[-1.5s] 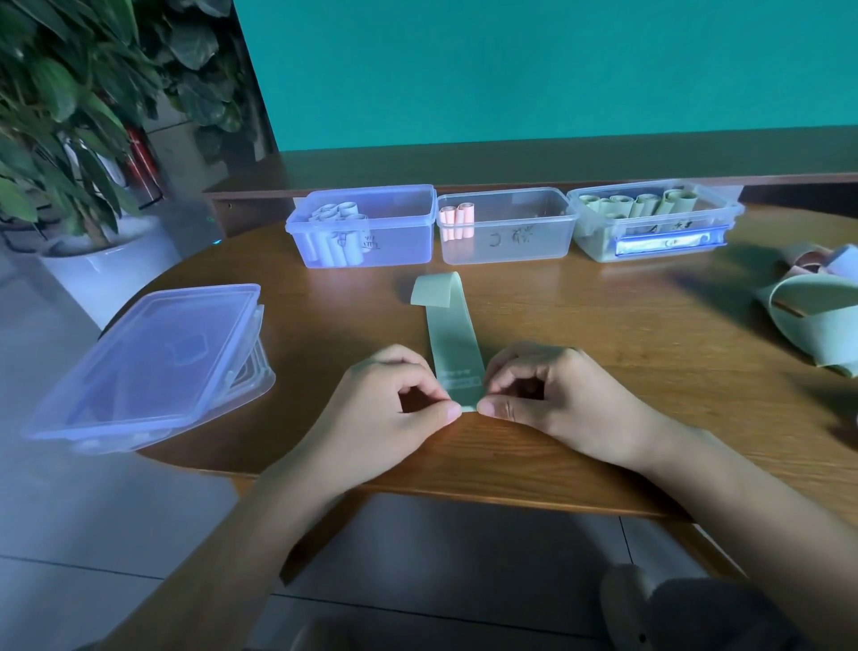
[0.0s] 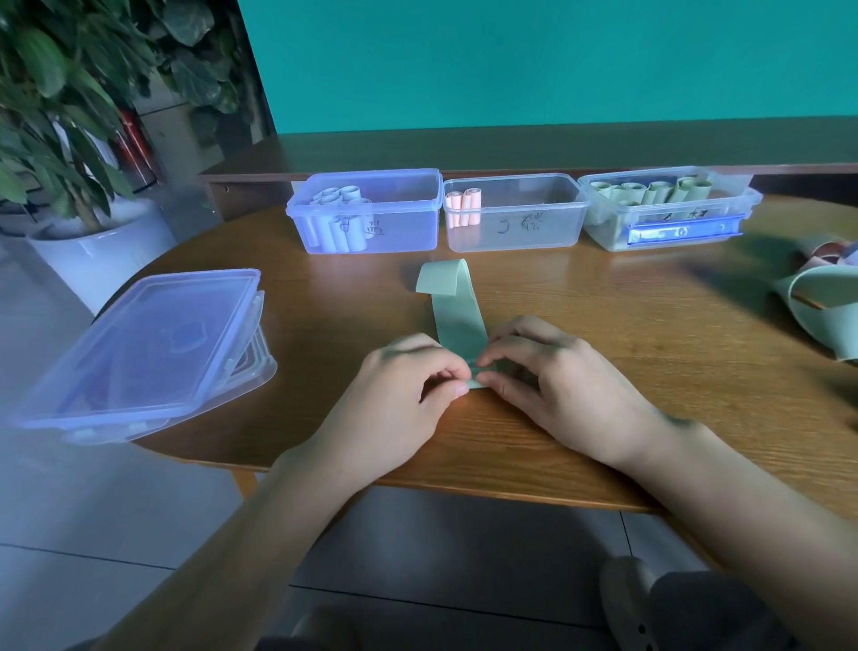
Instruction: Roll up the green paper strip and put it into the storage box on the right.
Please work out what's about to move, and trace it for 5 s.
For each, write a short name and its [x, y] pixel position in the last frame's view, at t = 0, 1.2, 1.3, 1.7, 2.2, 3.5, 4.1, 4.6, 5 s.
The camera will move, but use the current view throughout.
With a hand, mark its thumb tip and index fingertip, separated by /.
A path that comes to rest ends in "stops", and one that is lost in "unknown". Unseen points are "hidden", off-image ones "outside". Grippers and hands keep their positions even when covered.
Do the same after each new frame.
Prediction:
green strip: [457, 319] [463, 325] [462, 320] [463, 316] [474, 340] stops
left hand: [462, 380]/[467, 375] [499, 413]/[495, 397] [496, 409]/[496, 399] [507, 383]/[476, 338] [508, 418]/[487, 354] [482, 421]/[472, 421] [480, 416]/[469, 419] [478, 410]/[455, 412] [492, 419]/[486, 416]
right hand: [485, 373]/[479, 366] [468, 279]/[459, 243] [475, 274]/[461, 244] [499, 311]/[483, 284] [501, 353]/[484, 330] [513, 430]/[521, 435] [515, 432]/[526, 429] [513, 413]/[535, 413] [516, 420]/[508, 419]

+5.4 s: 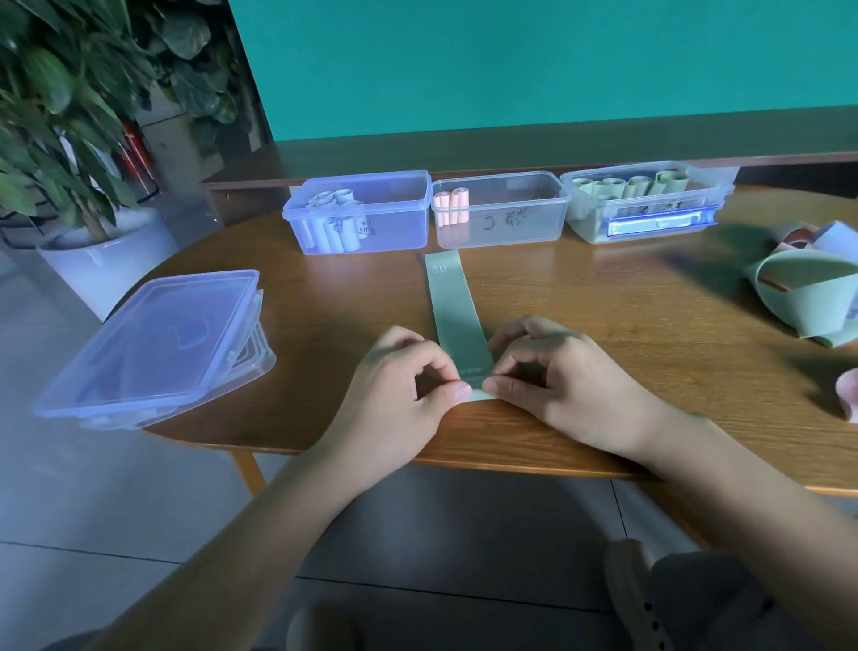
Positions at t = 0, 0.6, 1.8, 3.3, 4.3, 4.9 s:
green strip: [457, 323] [457, 320] [454, 309] [451, 294] [447, 284] [447, 273]
left hand: [463, 382]/[454, 380] [467, 380]/[466, 377] [462, 356]/[465, 350] [449, 327]/[452, 316] [455, 308]/[449, 283] [440, 284]/[443, 272]
right hand: [490, 387]/[495, 394] [488, 388]/[488, 383] [481, 353]/[475, 354] [479, 326]/[469, 322] [471, 303]/[459, 293] [467, 292]/[456, 281]

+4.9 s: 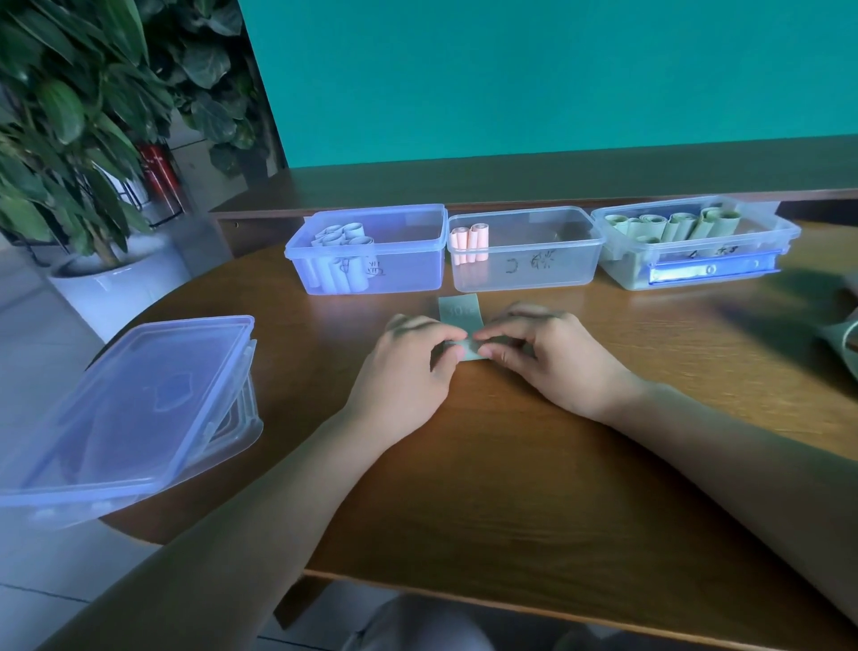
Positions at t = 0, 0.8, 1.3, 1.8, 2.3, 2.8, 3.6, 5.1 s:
green strip: [464, 328] [460, 323] [463, 311] [459, 302] [456, 296] [465, 309] [465, 299] [660, 218]
left hand: [456, 341]/[459, 324] [453, 327]/[455, 307] [456, 316]/[457, 293] [455, 308]/[454, 279] [450, 303]/[455, 284] [455, 308]/[460, 294] [462, 303]/[456, 285] [638, 238]/[631, 228]
right hand: [487, 350]/[475, 336] [481, 331]/[472, 312] [477, 324]/[464, 296] [476, 314]/[467, 284] [474, 299]/[465, 283] [483, 311]/[474, 297] [482, 304]/[473, 281] [672, 203]/[673, 203]

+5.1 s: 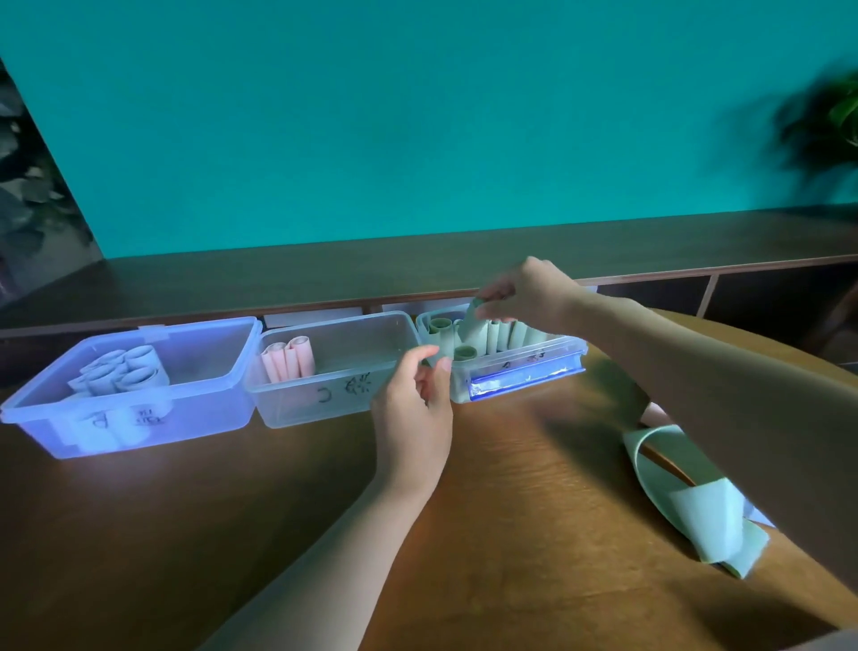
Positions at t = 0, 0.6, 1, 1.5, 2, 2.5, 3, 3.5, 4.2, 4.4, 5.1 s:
green strip: [473, 326] [460, 319] [455, 341] [456, 344] [467, 337] hidden hidden hidden hidden hidden hidden
green strip: [697, 499] [697, 499] [697, 499] [697, 499] [697, 499] [697, 499] [729, 514] outside hidden hidden outside
left hand: [443, 361]/[438, 347] [439, 356]/[435, 349] [441, 357]/[438, 351] [437, 357]/[436, 351] [431, 357]/[431, 352] [609, 455]/[602, 429] [700, 496]/[692, 499] [624, 271]/[690, 252] unknown
right hand: [481, 312]/[484, 309] [456, 303]/[465, 300] [441, 337]/[447, 329] [440, 342]/[439, 336] [468, 307]/[472, 318] [653, 395]/[651, 403] [751, 496]/[734, 490] [736, 326]/[735, 300] unknown

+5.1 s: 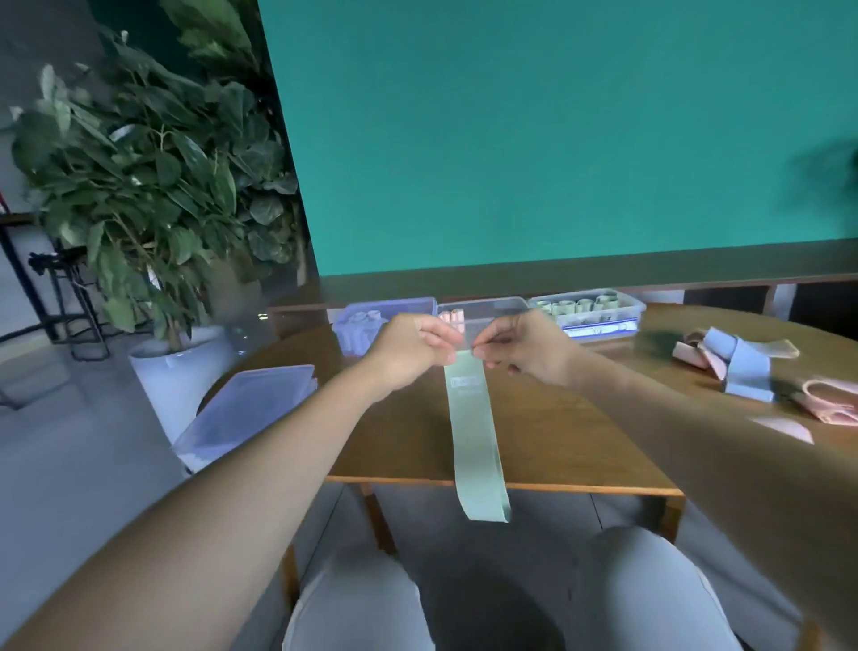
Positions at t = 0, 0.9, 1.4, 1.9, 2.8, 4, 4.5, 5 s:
green strip: [473, 434] [474, 454] [459, 426] [454, 417] [445, 394] stops
left hand: [453, 357]/[458, 343] [451, 355]/[450, 344] [429, 349]/[427, 341] [419, 351]/[415, 339] [457, 445]/[452, 432] [457, 446]/[453, 433] [456, 448]/[454, 445] [460, 443]/[452, 446]
right hand: [478, 352]/[478, 355] [467, 350]/[466, 349] [448, 355]/[450, 353] [447, 370]/[448, 365] [482, 412]/[478, 418] [473, 450]/[468, 442] [469, 451]/[464, 443] [469, 440]/[463, 443]

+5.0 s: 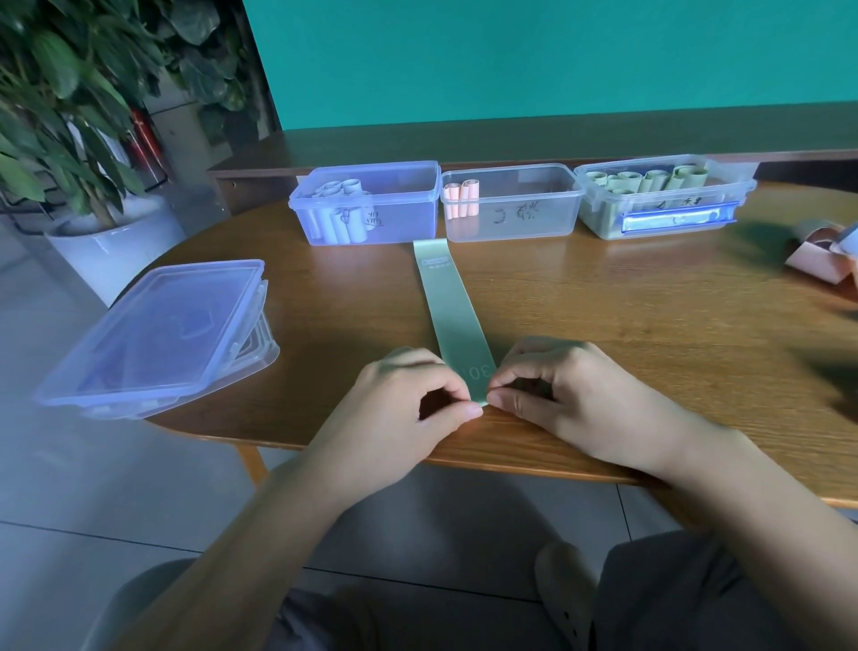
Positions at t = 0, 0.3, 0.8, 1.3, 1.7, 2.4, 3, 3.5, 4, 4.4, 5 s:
green strip: [456, 321] [453, 317] [453, 316] [454, 316] [452, 314] [451, 310] [448, 303] [448, 299] [447, 294] [445, 287] [443, 281]
left hand: [482, 403]/[468, 400] [469, 382]/[458, 388] [459, 380]/[468, 384] [472, 388]/[466, 384] [461, 365]/[446, 369] [463, 370]/[466, 362] [458, 359]/[460, 349] [459, 356]/[456, 344] [453, 340]/[455, 327] [453, 334]/[454, 327] [449, 319]/[450, 300]
right hand: [495, 395]/[484, 398] [489, 383]/[492, 390] [491, 385]/[481, 383] [488, 396]/[478, 390] [484, 369]/[483, 374] [483, 371]/[479, 369] [480, 355]/[473, 351] [478, 346]/[472, 348] [474, 338]/[465, 335] [476, 339]/[468, 325] [474, 325]/[462, 311]

